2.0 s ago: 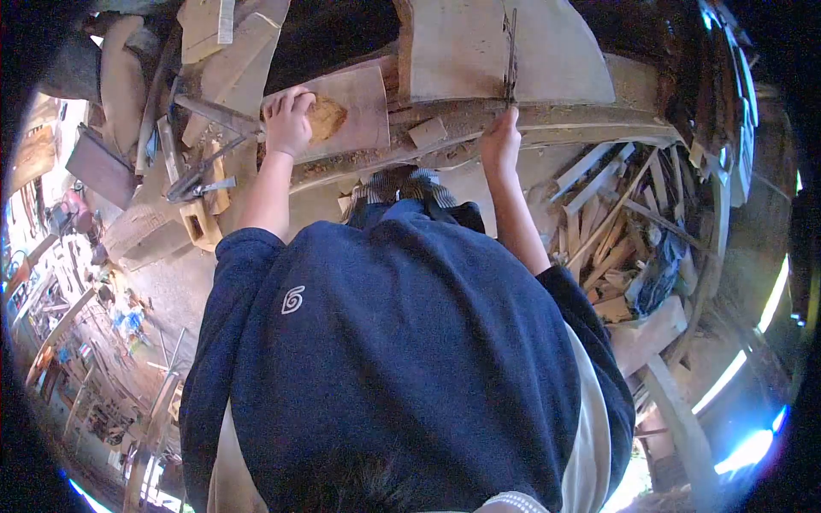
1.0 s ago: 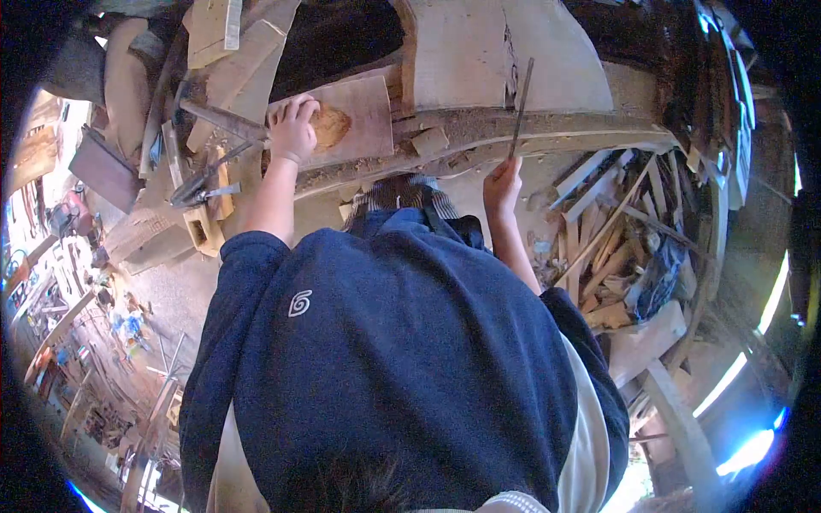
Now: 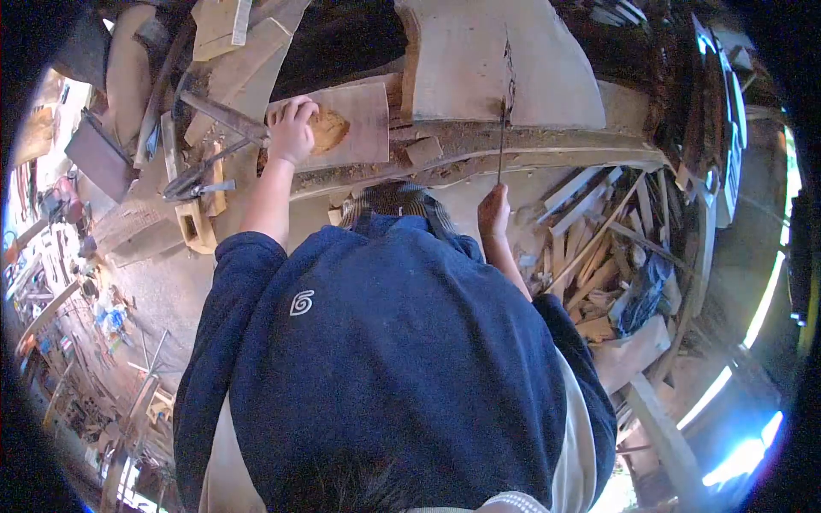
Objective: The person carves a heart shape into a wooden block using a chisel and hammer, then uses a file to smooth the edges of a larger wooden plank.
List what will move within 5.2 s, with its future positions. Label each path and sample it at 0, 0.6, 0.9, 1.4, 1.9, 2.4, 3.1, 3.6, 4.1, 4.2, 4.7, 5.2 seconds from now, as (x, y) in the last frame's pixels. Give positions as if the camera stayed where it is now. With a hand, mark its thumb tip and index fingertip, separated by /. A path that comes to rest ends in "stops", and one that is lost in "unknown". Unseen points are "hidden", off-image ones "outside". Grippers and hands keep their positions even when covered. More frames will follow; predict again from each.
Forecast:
long metal file with wooden handle: (500, 154) (504, 115) (502, 138) (506, 137) (528, 67) (525, 52) (521, 91) (516, 125) (509, 128) (509, 127) (511, 113) (509, 123)
left hand: (303, 125)/(313, 111) (304, 126)/(316, 111) (304, 125)/(316, 111) (302, 125)/(315, 110) (303, 124)/(314, 110) (302, 126)/(312, 109) (303, 125)/(314, 111) (498, 103)/(496, 78) (500, 105)/(503, 75) stops
right hand: (490, 192)/(494, 185) (494, 154)/(496, 154) (491, 170)/(495, 164) (495, 170)/(495, 173) (520, 105)/(524, 96) (497, 81)/(501, 70) (517, 131)/(505, 144) (515, 159)/(506, 176) (504, 163)/(498, 174) (504, 160)/(497, 173) (500, 145)/(492, 159) (493, 150)/(487, 160)

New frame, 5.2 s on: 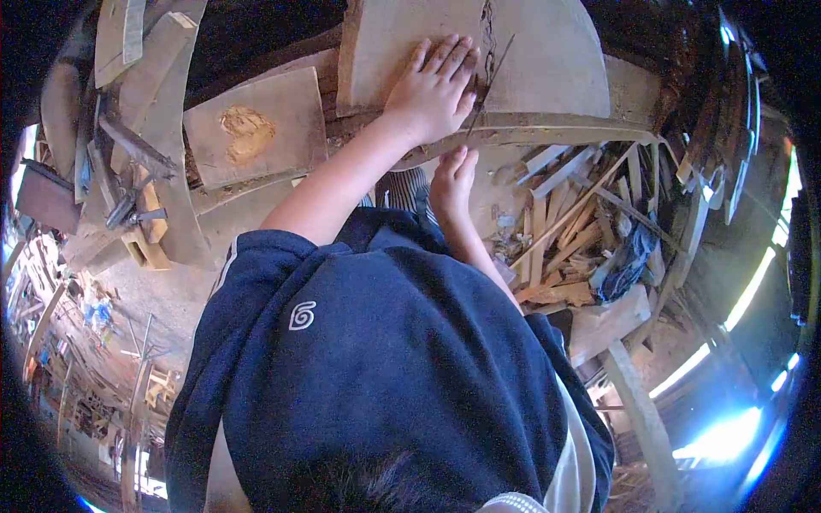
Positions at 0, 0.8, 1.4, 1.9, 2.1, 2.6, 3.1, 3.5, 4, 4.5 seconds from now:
long metal file with wooden handle: (482, 105) (477, 100) (471, 144) (534, 167) (532, 165) (542, 141) (570, 91) (572, 76) (574, 58) (575, 39)
left hand: (471, 94)/(473, 51) (473, 92)/(482, 51) (475, 99)/(486, 54) (491, 87)/(487, 45) (500, 100)/(493, 60) (499, 74)/(490, 53) (490, 68)/(487, 41) (494, 69)/(470, 2) (514, 67)/(475, 4) (478, 56)/(482, 22)
right hand: (460, 142)/(452, 152) (465, 128)/(465, 128) (455, 197)/(444, 205) (503, 211)/(487, 215) (505, 208)/(488, 213) (514, 185)/(497, 191) (555, 124)/(540, 131) (549, 35)/(531, 51) (563, 44)/(542, 54) (568, 49)/(545, 55)

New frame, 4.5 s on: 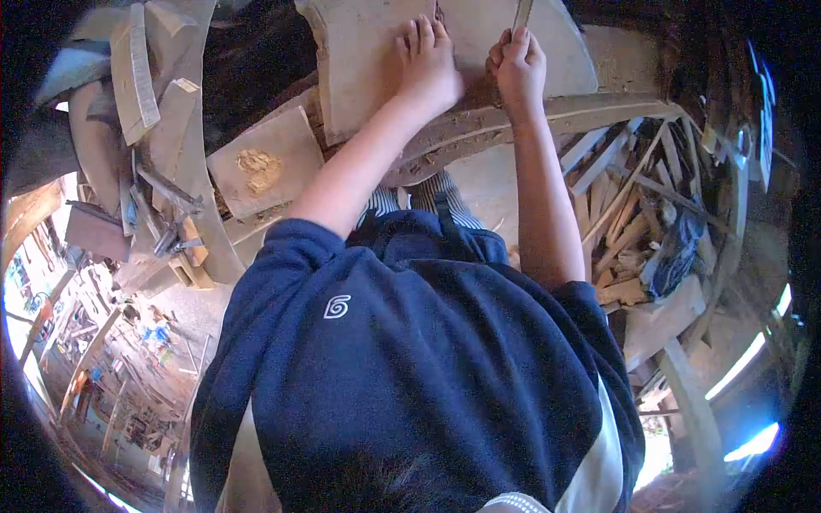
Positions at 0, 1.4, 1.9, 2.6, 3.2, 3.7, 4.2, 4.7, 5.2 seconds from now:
long metal file with wooden handle: (523, 15) (445, 100) (448, 98) (444, 90) (448, 93) (445, 100) (447, 100) (444, 93) (444, 93)
left hand: (443, 62)/(436, 28) (458, 105)/(444, 116) (448, 114)/(442, 111) (446, 113)/(441, 111) (449, 113)/(445, 112) (459, 110)/(447, 122) (451, 121)/(447, 117) (458, 107)/(447, 115) (453, 114)/(448, 114)
right hand: (519, 29)/(500, 42) (445, 243)/(468, 191) (440, 243)/(458, 195) (431, 220)/(458, 180) (443, 243)/(466, 196) (436, 239)/(467, 188) (441, 242)/(462, 199) (456, 223)/(469, 179) (456, 223)/(462, 185)

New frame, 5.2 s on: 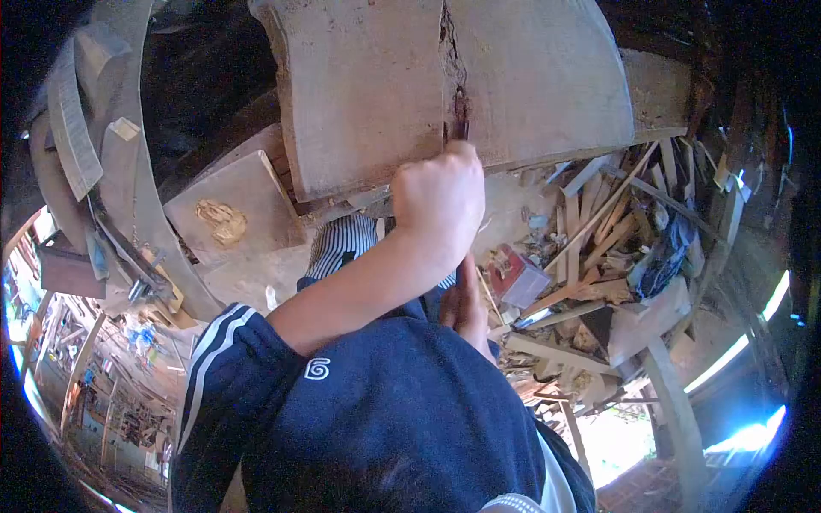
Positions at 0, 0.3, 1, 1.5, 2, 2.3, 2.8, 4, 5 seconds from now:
long metal file with wooden handle: (446, 136) (446, 134) (445, 133) (445, 150) (537, 261) (560, 269) (568, 273) (489, 160) (487, 133)
left hand: (458, 172)/(452, 172) (467, 158)/(452, 168) (463, 163)/(454, 167) (460, 192)/(446, 197) (464, 214)/(478, 182) (481, 244)/(505, 206) (462, 266)/(484, 244) unknown
right hand: (453, 298)/(461, 252) (460, 300)/(469, 247) (459, 294)/(471, 243) (456, 316)/(466, 269) (500, 325)/(531, 295) (515, 329)/(549, 298) (519, 337)/(557, 303) (503, 246)/(517, 191) (504, 248)/(516, 182)

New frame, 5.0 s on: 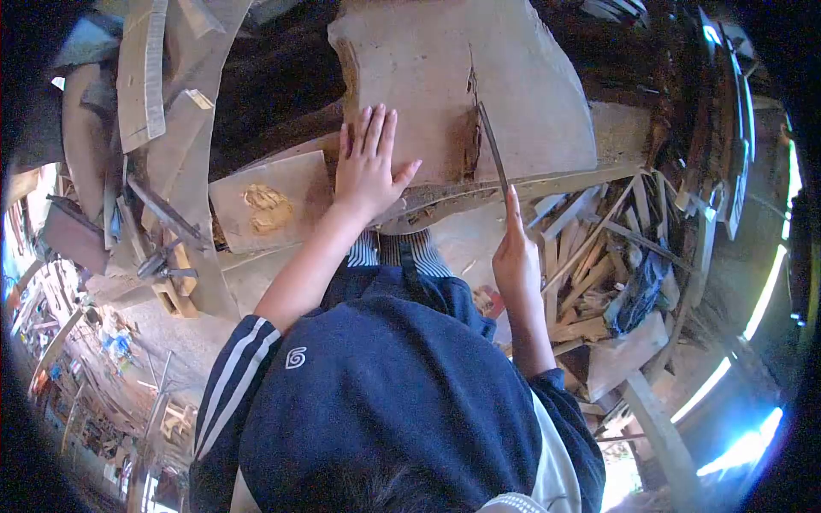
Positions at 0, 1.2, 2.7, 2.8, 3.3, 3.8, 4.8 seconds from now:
long metal file with wooden handle: (496, 156) (479, 129) (372, 193) (374, 196) (396, 197) (388, 205) (437, 251)
right hand: (505, 239)/(515, 188) (482, 219)/(494, 165) (416, 253)/(403, 210) (415, 250)/(402, 209) (430, 258)/(418, 217) (416, 266)/(407, 222) (449, 307)/(450, 274)

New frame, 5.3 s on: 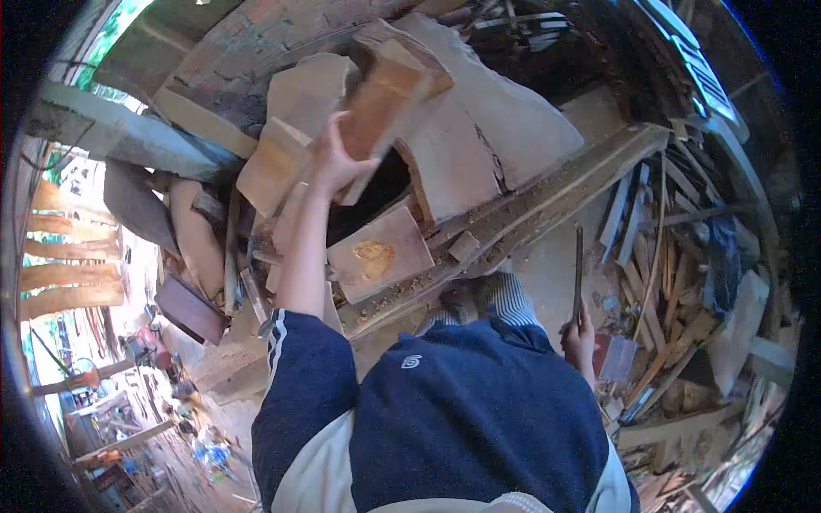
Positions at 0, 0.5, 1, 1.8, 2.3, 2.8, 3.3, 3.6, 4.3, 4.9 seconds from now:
long metal file with wooden handle: (577, 282) (580, 151) (564, 152) (563, 148) (576, 146) (570, 146) (546, 151) (545, 149) (539, 146) (516, 124)
flat rectangular wooden block: (378, 115) (504, 141) (503, 144) (502, 142) (502, 142) (490, 149) (489, 150) (493, 147) (496, 138) (494, 140)
left hand: (376, 160)/(345, 113) (507, 159)/(480, 129) (498, 128)/(485, 128) (555, 117)/(555, 119) (562, 101)/(557, 103) (550, 140)/(520, 118) (522, 155)/(483, 115) stops
right hand: (573, 321)/(580, 299) (599, 207)/(598, 167) (580, 200)/(574, 160) (588, 156)/(574, 177) (634, 166)/(596, 163) (582, 185)/(582, 188) (569, 185)/(572, 186) (571, 179)/(574, 181) (568, 174)/(568, 172) (546, 154)/(548, 155)

